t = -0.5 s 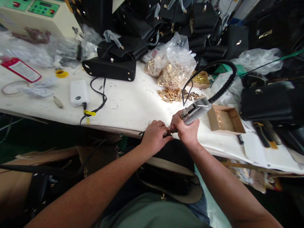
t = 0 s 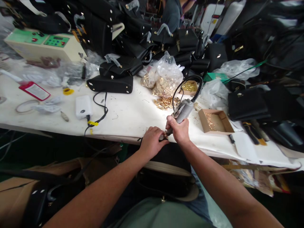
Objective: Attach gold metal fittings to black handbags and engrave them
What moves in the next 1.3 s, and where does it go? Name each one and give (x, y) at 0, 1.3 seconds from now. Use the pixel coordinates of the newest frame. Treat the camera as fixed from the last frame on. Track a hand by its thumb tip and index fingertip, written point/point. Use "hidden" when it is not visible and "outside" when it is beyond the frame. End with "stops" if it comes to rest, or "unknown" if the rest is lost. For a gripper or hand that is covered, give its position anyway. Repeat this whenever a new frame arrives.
grey electric screwdriver: (181, 115) (188, 136)
black handbag with gold clasp: (165, 171) (182, 189)
left hand: (168, 142)/(165, 137) (175, 170)/(181, 170)
right hand: (167, 117)/(169, 125) (198, 182)/(195, 152)

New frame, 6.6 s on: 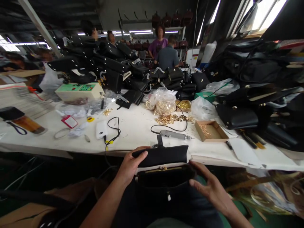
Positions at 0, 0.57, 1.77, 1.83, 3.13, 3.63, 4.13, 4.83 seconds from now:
black handbag with gold clasp: (164, 177) (157, 183) (159, 169) (160, 169) (159, 178) (158, 183) (159, 181) (160, 174)
gold clasp fitting: hidden hidden hidden hidden (164, 148) (161, 149) (158, 151) (160, 147)
left hand: (148, 151)/(150, 148) (149, 164)/(151, 162) (160, 144)/(155, 151) (160, 144)/(155, 151) (158, 156)/(159, 157) (166, 162)/(162, 163) (161, 156)/(161, 158) (158, 152)/(159, 149)
right hand: (191, 179)/(189, 161) (165, 157)/(164, 158) (176, 126)/(176, 125) (173, 122)/(174, 121) (165, 149)/(166, 149) unknown

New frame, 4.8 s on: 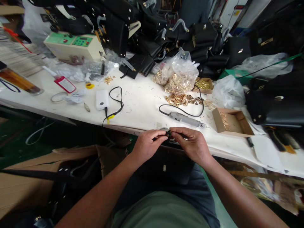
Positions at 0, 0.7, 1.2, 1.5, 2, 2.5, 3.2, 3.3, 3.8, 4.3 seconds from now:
right hand: (173, 134)/(168, 131) (172, 138)/(166, 133) (172, 136)/(168, 132) (172, 136)/(167, 132) (171, 136)/(169, 137) (172, 135)/(170, 138) (172, 134)/(170, 134) stops

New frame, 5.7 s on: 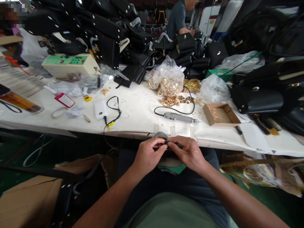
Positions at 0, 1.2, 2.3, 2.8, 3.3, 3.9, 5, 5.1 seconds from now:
black handbag with gold clasp: (167, 160) (163, 150) (171, 169) (162, 155) (169, 169) (169, 169) (156, 156) (156, 156)
gold clasp fitting: (167, 142) hidden hidden (164, 134) (165, 134) stops
left hand: (166, 146)/(167, 144) (165, 139)/(167, 138) (169, 142)/(167, 138) (165, 134)/(165, 133) (164, 133)/(165, 134) (164, 133)/(166, 133) (167, 136)/(166, 134) (167, 136)/(166, 134)
right hand: (169, 143)/(166, 146) (166, 136)/(165, 139) unknown

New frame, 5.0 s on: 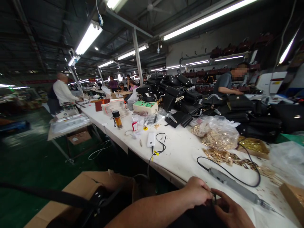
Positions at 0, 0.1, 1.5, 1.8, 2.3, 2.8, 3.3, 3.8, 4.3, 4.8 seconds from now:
black handbag with gold clasp: (195, 220) (194, 220) outside outside outside outside outside outside outside outside
gold clasp fitting: (214, 198) (214, 198) (214, 193) stops
left hand: (214, 199)/(213, 195) (214, 198)/(213, 195) (214, 191)/(214, 191) (212, 190)/(213, 191) (212, 189)/(211, 186) (211, 188)/(213, 193) (213, 195)/(214, 195) (212, 194)/(214, 194) (210, 192)/(214, 192) (210, 192)/(214, 191)
right hand: (215, 205)/(208, 192) (215, 205)/(208, 192) (218, 192)/(214, 193) (219, 191)/(215, 192) (218, 189)/(215, 192) (217, 189)/(215, 188) (217, 191)/(215, 190) (217, 195)/(214, 189) (219, 195)/(213, 187) (218, 194)/(214, 191)

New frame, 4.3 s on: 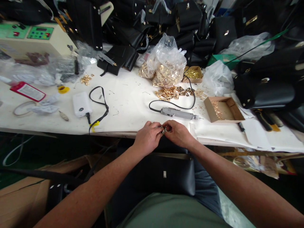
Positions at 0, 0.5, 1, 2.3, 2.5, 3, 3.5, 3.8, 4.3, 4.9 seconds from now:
black handbag with gold clasp: (165, 170) (165, 168) (166, 167) (160, 152) (163, 146) (162, 163) (163, 170) (163, 168) stops
gold backing plate: hidden hidden hidden hidden hidden (188, 93) (171, 127) (172, 128) (170, 130) (164, 130)
left hand: (161, 133)/(164, 131) (161, 133)/(164, 131) (159, 134)/(164, 133) (162, 147)/(160, 141) (163, 146)/(160, 141) (162, 146)/(162, 140) (162, 141)/(164, 137) (162, 141)/(164, 137) (162, 140)/(164, 136) (162, 139)/(163, 130)
right hand: (168, 131)/(163, 128) (167, 132)/(164, 131) (166, 132)/(163, 132) (185, 96)/(185, 98) unknown

